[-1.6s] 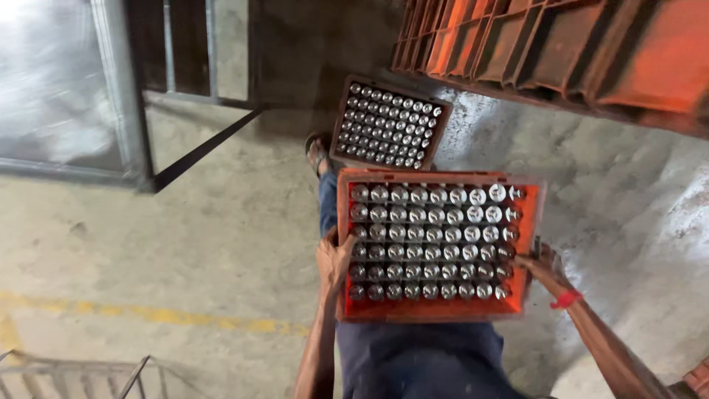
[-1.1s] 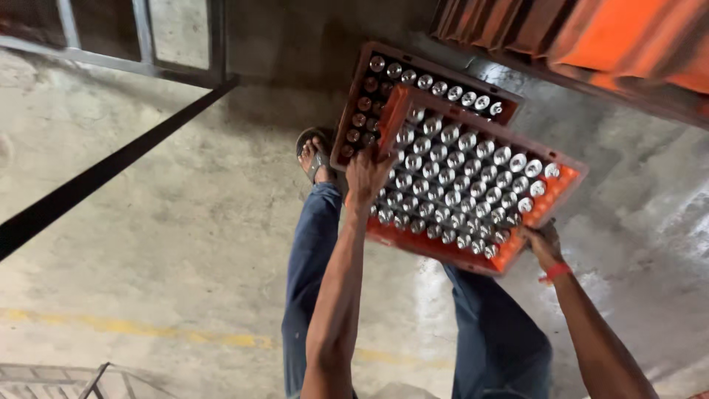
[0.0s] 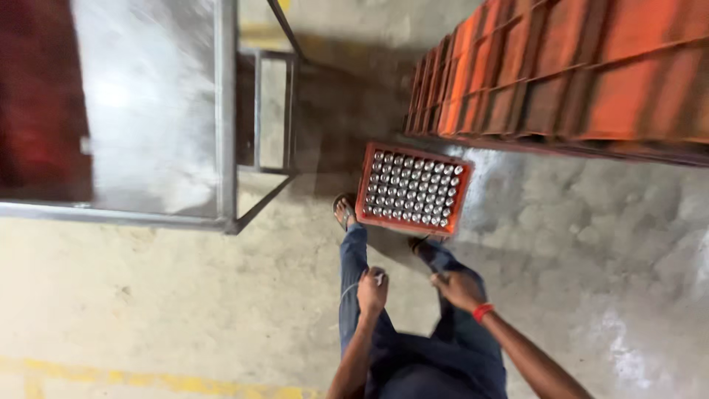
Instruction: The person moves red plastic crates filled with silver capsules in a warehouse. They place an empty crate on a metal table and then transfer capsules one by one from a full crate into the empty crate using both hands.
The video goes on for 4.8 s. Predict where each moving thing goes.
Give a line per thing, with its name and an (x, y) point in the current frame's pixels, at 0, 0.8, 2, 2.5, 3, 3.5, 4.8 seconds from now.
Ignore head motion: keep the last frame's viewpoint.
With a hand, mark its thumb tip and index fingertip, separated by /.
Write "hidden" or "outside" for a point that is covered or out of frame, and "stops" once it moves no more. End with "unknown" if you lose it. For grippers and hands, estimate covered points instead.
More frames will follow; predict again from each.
red crate with mostly empty divider grid: hidden outside outside outside (115, 78) (101, 72) outside
metal gauge tool with rod: (441, 277) (428, 279) (113, 146) (111, 115) (300, 156) (301, 155) outside
small metal ring gauge: (379, 277) hidden (68, 249) hidden hidden hidden hidden
left hand: (390, 267)/(384, 260) (244, 336)/(264, 304) (75, 240)/(75, 229) outside (80, 184)/(77, 163) (67, 186)/(69, 163) outside
right hand: (425, 269)/(431, 274) (415, 284)/(425, 270) (69, 124)/(85, 147) (69, 121)/(110, 125) (273, 164)/(297, 172) (275, 163)/(297, 168) outside

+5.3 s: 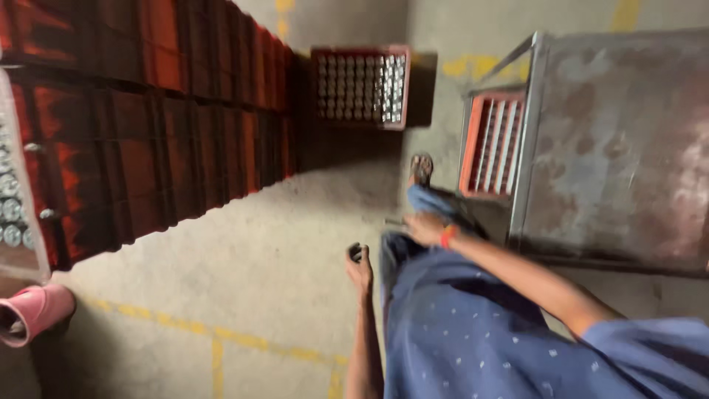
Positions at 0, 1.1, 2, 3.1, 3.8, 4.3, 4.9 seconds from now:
red crate of silver capsules: (359, 88) (359, 80) (396, 124) (494, 213) (641, 163) (631, 163) (654, 161)
metal gauge tool with rod: (399, 223) (425, 106) hidden hidden (583, 269) (585, 252) outside
small metal ring gauge: (356, 253) (315, 191) hidden hidden hidden (383, 254) (504, 219)
left hand: (360, 239)/(354, 237) (323, 182)/(324, 183) (390, 106)/(383, 103) (458, 123)/(438, 133) (619, 164)/(613, 123) (398, 249)/(394, 243) (522, 216)/(489, 207)
right hand: (402, 228)/(401, 223) (409, 107)/(422, 104) (398, 178)/(402, 185) (497, 301)/(500, 298) (568, 248)/(565, 238) (578, 229)/(571, 230) outside

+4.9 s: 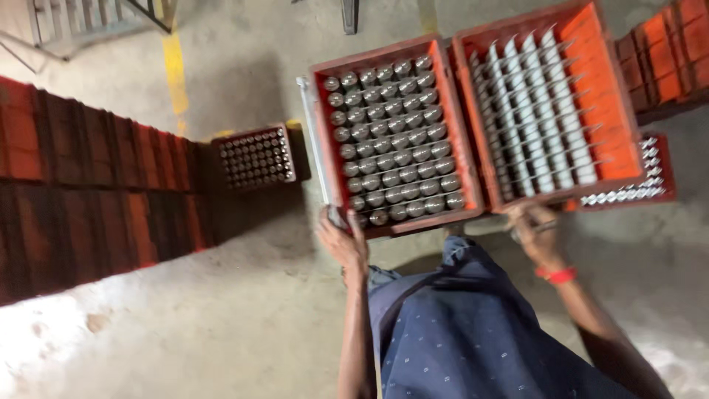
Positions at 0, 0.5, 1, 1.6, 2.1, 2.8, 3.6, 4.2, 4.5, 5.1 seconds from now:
red crate with mostly empty divider grid: (545, 109) (528, 112) (526, 109) (529, 103) stops
metal gauge tool with rod: (532, 227) (602, 108) (591, 107) (604, 103) (533, 191) (527, 203) (542, 167) (554, 168) (542, 172) (530, 172)
small metal ring gauge: (337, 217) (324, 223) (322, 222) hidden hidden (456, 205) hidden hidden hidden hidden
silver capsule: (455, 201) (455, 201) (455, 201) (455, 201) (449, 204) (456, 178) (547, 194) (492, 195) stops
silver capsule: (450, 183) (450, 183) (450, 183) (450, 183) (450, 183) (450, 183) (450, 183) (450, 183) (440, 187) (490, 185)
left hand: (348, 211)/(322, 211) (332, 208)/(319, 203) (334, 205)/(308, 203) (332, 210)/(306, 214) (434, 216)/(440, 195) (457, 216)/(454, 188) (547, 214)/(525, 203) (453, 215)/(454, 204) (425, 207)/(420, 189) (487, 193)/(479, 189)
right hand: (519, 212)/(513, 218) (580, 118)/(589, 99) (567, 116)/(574, 98) (590, 103)/(596, 84) (530, 171)/(519, 186) (510, 193)/(504, 195) (521, 174)/(515, 171) (542, 156)/(533, 158) (530, 157)/(520, 171) (509, 167)/(509, 164)

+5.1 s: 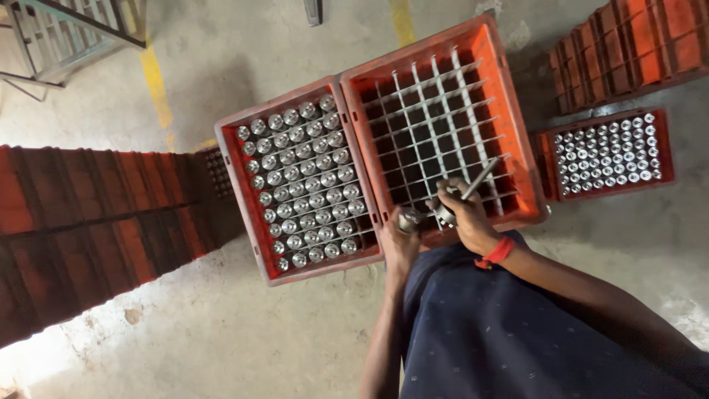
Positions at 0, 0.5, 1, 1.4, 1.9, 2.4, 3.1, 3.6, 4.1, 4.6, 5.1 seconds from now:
metal gauge tool with rod: (462, 195) (461, 193) (488, 192) (477, 198) (459, 195) (474, 189) (495, 202) (485, 207) (462, 191) (500, 173) (496, 198)
small metal ring gauge: hidden hidden hidden hidden hidden hidden hidden (344, 209) (375, 205) (403, 202) (350, 193)
silver capsule: (408, 221) (449, 231) (405, 214) stops
silver capsule: (357, 207) (357, 207) (357, 207) (354, 209) (412, 227) (448, 227) (400, 196) stops
silver capsule: (351, 192) (351, 192) (351, 192) (351, 192) (351, 192) (351, 192) (351, 191) (320, 208) (439, 223) (404, 192) (394, 179)
left hand: (419, 218)/(412, 214) (464, 237)/(442, 221) (393, 234)/(398, 213) (358, 211)/(349, 200) (428, 226)/(418, 220) (465, 237)/(446, 214) (358, 207)/(346, 193) (338, 217)/(325, 201) (447, 235)/(436, 217) (412, 207)/(393, 189) (353, 184)/(347, 176)
right hand: (441, 191)/(441, 187) (441, 197)/(437, 192) (470, 187)/(469, 184) (459, 195)/(458, 191) (437, 195)/(436, 189) (452, 189)/(449, 184) (477, 195)/(475, 192) (464, 203)/(463, 199) (437, 191)/(435, 184) (479, 167)/(477, 162) (476, 192)/(476, 189)

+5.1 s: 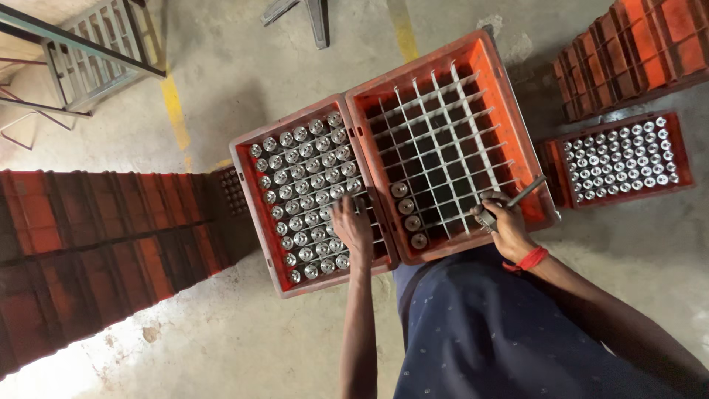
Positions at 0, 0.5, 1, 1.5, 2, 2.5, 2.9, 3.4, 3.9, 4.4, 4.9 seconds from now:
metal gauge tool with rod: (505, 206) (495, 210) (466, 199) (506, 177) (509, 204) (500, 208) (483, 207) (466, 201) (517, 173) (510, 204) (486, 205)
small metal ring gauge: (359, 205) (353, 205) (381, 202) (405, 199) (400, 205) (395, 213) (390, 219) hidden hidden hidden hidden
silver capsule: (353, 186) (330, 208) (446, 231) (403, 190) (392, 167) (395, 172) stops
silver capsule: (348, 170) (348, 170) (348, 170) (348, 170) (348, 170) (348, 168) (366, 203) (449, 228) (387, 157) stops
silver capsule: (343, 153) (343, 153) (343, 153) (343, 153) (343, 153) (343, 153) (343, 153) (343, 153) (343, 153) (341, 151) (382, 202)
left hand: (362, 197)/(356, 189) (346, 206)/(333, 198) (459, 242)/(451, 231) (410, 209)/(388, 192) (397, 198)/(401, 164) (361, 160)/(342, 156) (387, 197)/(386, 200) (458, 237)/(446, 221) (384, 166)/(390, 142) (345, 153)/(333, 139) (397, 202)/(396, 201)
right hand: (485, 201)/(484, 197) (474, 207)/(472, 202) (439, 203)/(436, 199) (483, 174)/(481, 171) (489, 199)/(487, 195) (480, 205)/(478, 201) (459, 205)/(458, 201) (441, 204)/(437, 201) (496, 167)/(494, 162) (491, 197)/(490, 193) (461, 204)/(460, 197)

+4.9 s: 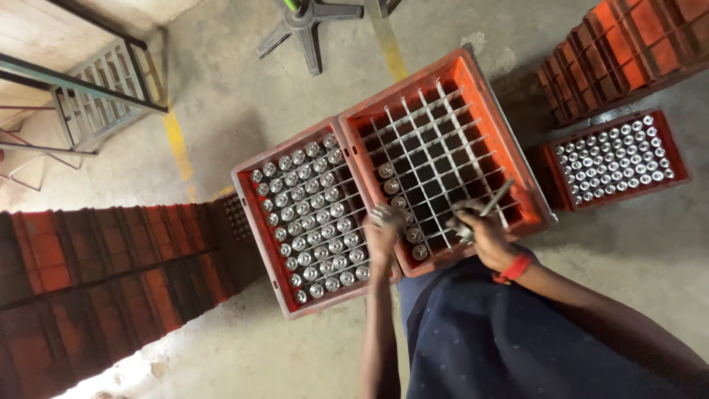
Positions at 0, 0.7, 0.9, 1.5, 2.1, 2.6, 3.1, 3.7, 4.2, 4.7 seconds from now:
metal gauge tool with rod: (484, 213) (499, 184) (520, 183) (519, 216) (491, 220) (471, 218) (524, 197) (517, 233) (502, 245) (462, 206)
small metal ring gauge: hidden (438, 221) (432, 221) (411, 220) (388, 219) hidden hidden hidden (319, 169) (347, 158)
silver capsule: (381, 216) (431, 213) (378, 158) stops
silver capsule: (333, 156) (333, 156) (333, 156) (333, 158) (361, 207) (456, 247) (366, 143) stops
silver capsule: (329, 141) (329, 141) (329, 141) (329, 141) (329, 141) (329, 141) (329, 141) (329, 141) (299, 166) (444, 234)
left hand: (396, 216)/(396, 214) (440, 223)/(425, 202) (380, 176)/(368, 149) (334, 168)/(323, 155) (381, 201)/(375, 204) (470, 257)/(464, 238) (371, 156)/(363, 131) (336, 154)/(319, 140) (304, 182)/(307, 164) (455, 246)/(445, 234)
right hand: (460, 213)/(458, 207) (478, 181)/(476, 178) (499, 173)/(497, 169) (500, 213)/(497, 209) (471, 220)/(468, 214) (447, 222)/(443, 220) (505, 190)/(503, 185) (500, 224)/(498, 220) (484, 236)/(484, 231) (439, 207)/(437, 203)

